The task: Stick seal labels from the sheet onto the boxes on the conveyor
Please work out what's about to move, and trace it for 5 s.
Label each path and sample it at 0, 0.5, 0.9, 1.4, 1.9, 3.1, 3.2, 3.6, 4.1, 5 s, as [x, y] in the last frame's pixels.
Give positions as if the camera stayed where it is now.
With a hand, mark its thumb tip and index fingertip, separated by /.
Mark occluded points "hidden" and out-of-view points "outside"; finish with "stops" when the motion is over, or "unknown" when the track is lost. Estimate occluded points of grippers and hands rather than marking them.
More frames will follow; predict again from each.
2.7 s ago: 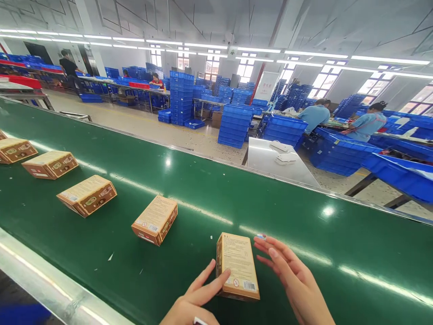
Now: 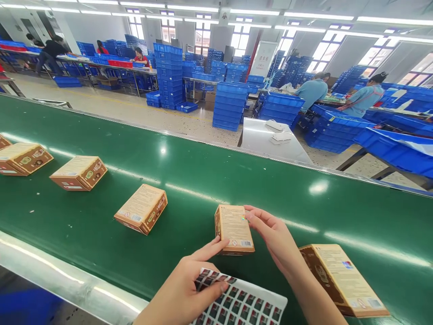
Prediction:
sheet of seal labels: [240, 304] [260, 305] [271, 310] [237, 305] [208, 298] [248, 316] [249, 317] [258, 311] [223, 307] [209, 293]
holographic seal label: [246, 215] [262, 219] [374, 263] [374, 263] [374, 263] [374, 263] [374, 263] [374, 263] [374, 263] hidden
holographic seal label: hidden hidden hidden hidden [220, 207] [246, 227] [250, 229] [323, 267] stops
left hand: [230, 283]/[224, 300] [249, 290]/[249, 307] [256, 289]/[255, 308] [232, 272]/[218, 300] [189, 274]/[191, 292] [234, 315]/outside [237, 316]/outside [236, 290]/[221, 317] [229, 294]/[216, 311] [204, 260]/[200, 277]
right hand: [246, 212]/[246, 221] [258, 219]/[259, 227] [278, 216]/[282, 211] [250, 272]/[240, 276] [231, 219]/[226, 206] [246, 223]/[248, 229] [250, 222]/[255, 222] [270, 239]/[265, 233] [241, 285]/[228, 296] [213, 200]/[214, 206]

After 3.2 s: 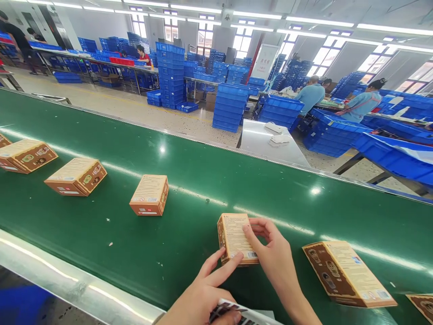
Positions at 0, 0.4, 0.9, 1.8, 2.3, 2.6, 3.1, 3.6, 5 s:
sheet of seal labels: [242, 316] [251, 310] [217, 306] [203, 292] [223, 294] [231, 293] [210, 302] [187, 291] [223, 301]
holographic seal label: [245, 228] [313, 267] [313, 267] [313, 267] [313, 267] [313, 267] [313, 267] hidden hidden
holographic seal label: hidden hidden hidden [188, 208] [214, 210] [368, 276] stops
holographic seal label: hidden hidden hidden hidden hidden hidden hidden [196, 210] [220, 214]
left hand: [230, 316]/outside [230, 289]/[214, 316] [223, 293]/[209, 310] [199, 259]/[194, 276] [214, 272]/[215, 283] [220, 270]/[216, 286] [211, 264]/[197, 284] [175, 261]/[175, 278] [205, 282]/[212, 294]
right hand: [246, 223]/[251, 223] [265, 240]/[260, 234] [235, 284]/[222, 294] [210, 200]/[211, 206] [222, 204]/[228, 206] [239, 199]/[243, 198] [209, 258]/[202, 261] [200, 211]/[196, 214] [226, 202]/[232, 203]

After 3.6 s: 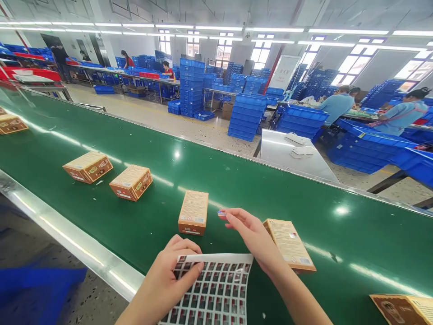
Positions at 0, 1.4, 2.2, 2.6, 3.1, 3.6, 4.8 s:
sheet of seal labels: [213, 291] [249, 309] [240, 308] [240, 310] [210, 300] [225, 304] [250, 322]
holographic seal label: [222, 213] [244, 220] stops
holographic seal label: hidden hidden hidden [307, 218] [271, 209] [227, 212] [270, 233]
left hand: [202, 260]/[202, 276] [230, 286]/[237, 299] [227, 278]/[218, 295] [224, 280]/[206, 298] [202, 263]/[201, 280] [215, 271]/[215, 287] [239, 279]/[224, 307]
right hand: [227, 214]/[222, 217] [250, 209]/[256, 210] [255, 270]/[246, 271] [290, 231]/[304, 219] [273, 215]/[271, 212] [228, 210]/[225, 214] [269, 299]/[265, 286]

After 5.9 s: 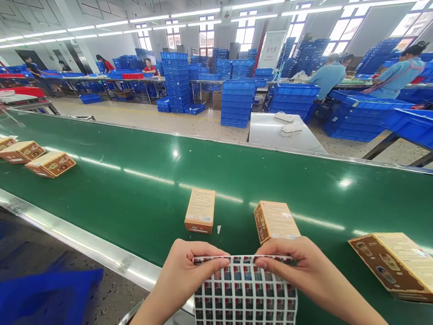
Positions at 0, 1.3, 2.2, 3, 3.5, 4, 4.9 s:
sheet of seal labels: [245, 292] [248, 296] [278, 303] [249, 284] [242, 290] [230, 288] [242, 236]
holographic seal label: hidden [250, 208] [286, 217] [381, 232] stops
holographic seal label: hidden hidden hidden hidden hidden [221, 250] [282, 193]
left hand: [228, 258]/[232, 262] [238, 282]/[245, 284] [264, 284]/[269, 285] [232, 251]/[223, 275] [235, 255]/[230, 278] [234, 248]/[231, 267] [239, 201]/[236, 203]
right hand: [254, 257]/[254, 272] [254, 208]/[253, 213] [287, 209]/[292, 209] [266, 254]/[252, 238] [238, 246]/[230, 254] [239, 256]/[228, 262] [278, 208]/[281, 194]

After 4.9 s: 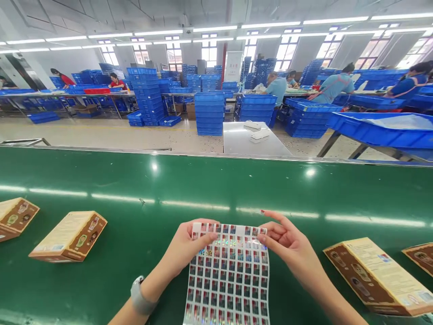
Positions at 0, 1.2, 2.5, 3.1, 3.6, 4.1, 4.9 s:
sheet of seal labels: [229, 275] [235, 277] [228, 259] outside outside outside outside
holographic seal label: [262, 212] [256, 208] hidden hidden [189, 251] [190, 244] [233, 245]
left hand: [220, 231]/[218, 231] [222, 238]/[217, 254] [232, 260]/[233, 265] outside/[164, 313] outside/[184, 314] outside [240, 276]/[239, 259]

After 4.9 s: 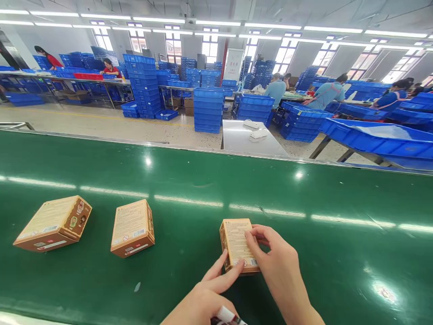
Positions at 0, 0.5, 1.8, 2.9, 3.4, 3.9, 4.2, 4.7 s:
sheet of seal labels: [229, 318] outside outside outside outside outside [226, 324] [249, 323]
holographic seal label: [247, 234] [288, 257] [288, 257] [288, 257] hidden hidden hidden hidden
holographic seal label: hidden hidden [197, 229] [239, 227] [248, 235] [264, 251] stops
holographic seal label: hidden hidden hidden hidden hidden [212, 231] [210, 231] [222, 233]
left hand: [242, 267]/[239, 251] outside [212, 302]/outside outside [211, 299]/outside [198, 307]/outside [213, 305]/outside [232, 309]/outside
right hand: [249, 230]/[247, 238] [283, 228]/[279, 221] [202, 219]/[206, 229] [241, 216]/[244, 209] [230, 285]/[222, 289] [214, 229]/[214, 234] [207, 227]/[210, 233] [221, 230]/[226, 232]

